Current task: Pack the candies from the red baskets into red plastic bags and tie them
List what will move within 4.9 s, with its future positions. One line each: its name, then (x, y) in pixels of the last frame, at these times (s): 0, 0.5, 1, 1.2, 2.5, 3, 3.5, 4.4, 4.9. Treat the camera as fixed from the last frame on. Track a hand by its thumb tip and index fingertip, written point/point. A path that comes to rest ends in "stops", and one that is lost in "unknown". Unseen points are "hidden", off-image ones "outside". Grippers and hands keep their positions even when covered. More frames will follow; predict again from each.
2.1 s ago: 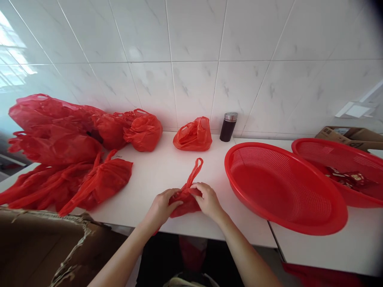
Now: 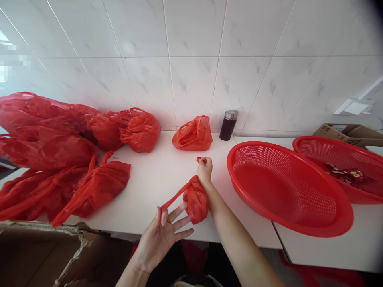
small knotted red plastic bag: (196, 200) (183, 190) (184, 198) (178, 189) hidden outside outside hidden hidden
small knotted red plastic bag: (105, 183) (105, 183) (105, 183) (105, 183) (105, 183) (105, 183) (25, 162) (10, 266) (4, 264)
left hand: (158, 206)/(171, 224) (154, 223)/(153, 249) (182, 197)/(183, 185) (172, 179)/(177, 179) unknown
right hand: (199, 158)/(202, 160) (196, 155)/(195, 155) (190, 157)/(191, 158) (202, 154)/(205, 154) unknown

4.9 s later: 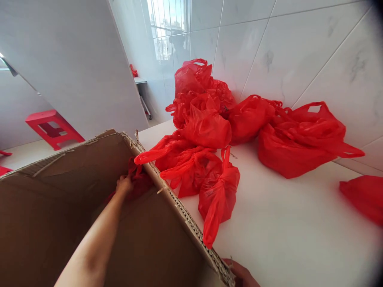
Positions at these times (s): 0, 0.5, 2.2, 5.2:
small knotted red plastic bag: (138, 183) (129, 189) hidden hidden
small knotted red plastic bag: (180, 159) (180, 159) (180, 159) (109, 213)
left hand: (136, 179)/(132, 175) (196, 155)/(188, 154) unknown

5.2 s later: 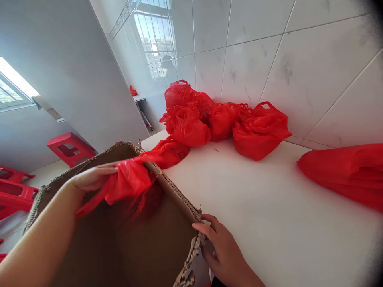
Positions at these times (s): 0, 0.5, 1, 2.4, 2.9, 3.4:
small knotted red plastic bag: (127, 180) (154, 204) stops
small knotted red plastic bag: (171, 153) (171, 153) (171, 153) (162, 212) (167, 216) (167, 216)
small knotted red plastic bag: hidden hidden hidden (166, 148) (166, 148) (156, 137)
left hand: (124, 167)/(134, 164) (159, 198)/(160, 198) (142, 144)/(142, 141) (165, 202)/(164, 200) unknown

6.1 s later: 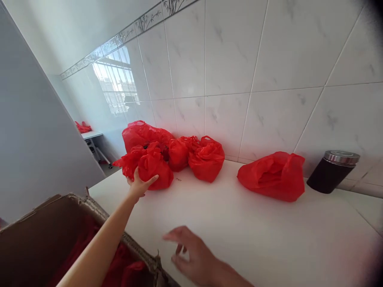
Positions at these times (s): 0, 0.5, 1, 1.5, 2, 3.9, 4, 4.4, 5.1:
stuffed red bag with ruffled top: (151, 169) (156, 174) (161, 179) (179, 153) (180, 148) stops
round stuffed red plastic bag: (178, 154) (179, 153) (195, 159) (205, 160) (211, 159) stops
stuffed red bag with loop handle: (206, 159) (206, 159) (230, 158) (245, 166) stops
open orange-red bag of spare bags: (273, 176) (273, 176) (273, 176) (293, 177) (315, 191) stops
thin translucent red plastic bag: hidden hidden hidden hidden hidden outside outside outside (283, 270)
right hand: (178, 258)/(163, 237) (183, 162)/(173, 151) (207, 163)/(203, 165) (220, 170)/(215, 168) (248, 248)/(237, 238) outside outside (349, 263)/(323, 243) (318, 286)/(301, 281)

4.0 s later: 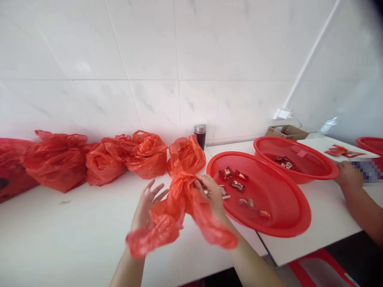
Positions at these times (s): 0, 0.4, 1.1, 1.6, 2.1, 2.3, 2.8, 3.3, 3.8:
thin translucent red plastic bag: (181, 203) (174, 220) (148, 229) (146, 250) (186, 253) (189, 252) (191, 250) (192, 236) (186, 243)
handful of red wrapped candies: (232, 179) (232, 179) (232, 179) (232, 179) (224, 183) (221, 181) (219, 180) (223, 164) (187, 230)
left hand: (143, 195)/(152, 185) (167, 255)/(163, 236) (125, 236)/(133, 235) (106, 255)/(115, 238) (150, 241)/(152, 226) (154, 239)/(156, 223) (156, 238)/(158, 223) (159, 233)/(162, 217) (164, 238)/(159, 220)
right hand: (197, 181)/(190, 180) (184, 195)/(177, 191) (167, 223)/(161, 226) (188, 258)/(170, 224) (223, 196)/(220, 173) (220, 190)/(220, 175) (216, 187)/(219, 174) (220, 172)/(215, 166) (195, 228)/(186, 215)

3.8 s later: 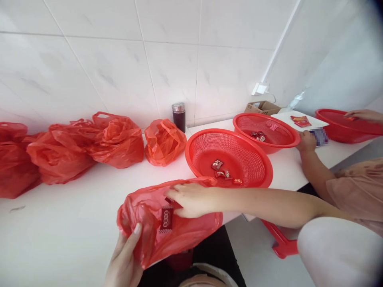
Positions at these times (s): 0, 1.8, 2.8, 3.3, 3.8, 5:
thin translucent red plastic bag: (168, 223) (165, 216) (152, 225) (141, 218) (126, 232) (144, 219)
handful of red wrapped candies: (168, 210) (174, 207) (167, 220) hidden hidden hidden
handful of small wrapped candies: (223, 171) hidden (176, 207) hidden hidden hidden
left hand: (143, 225)/(136, 208) (135, 229)/(132, 215) (104, 229)/(108, 220) (4, 233)/(12, 236) (84, 193)/(97, 163) (122, 188)/(137, 178)

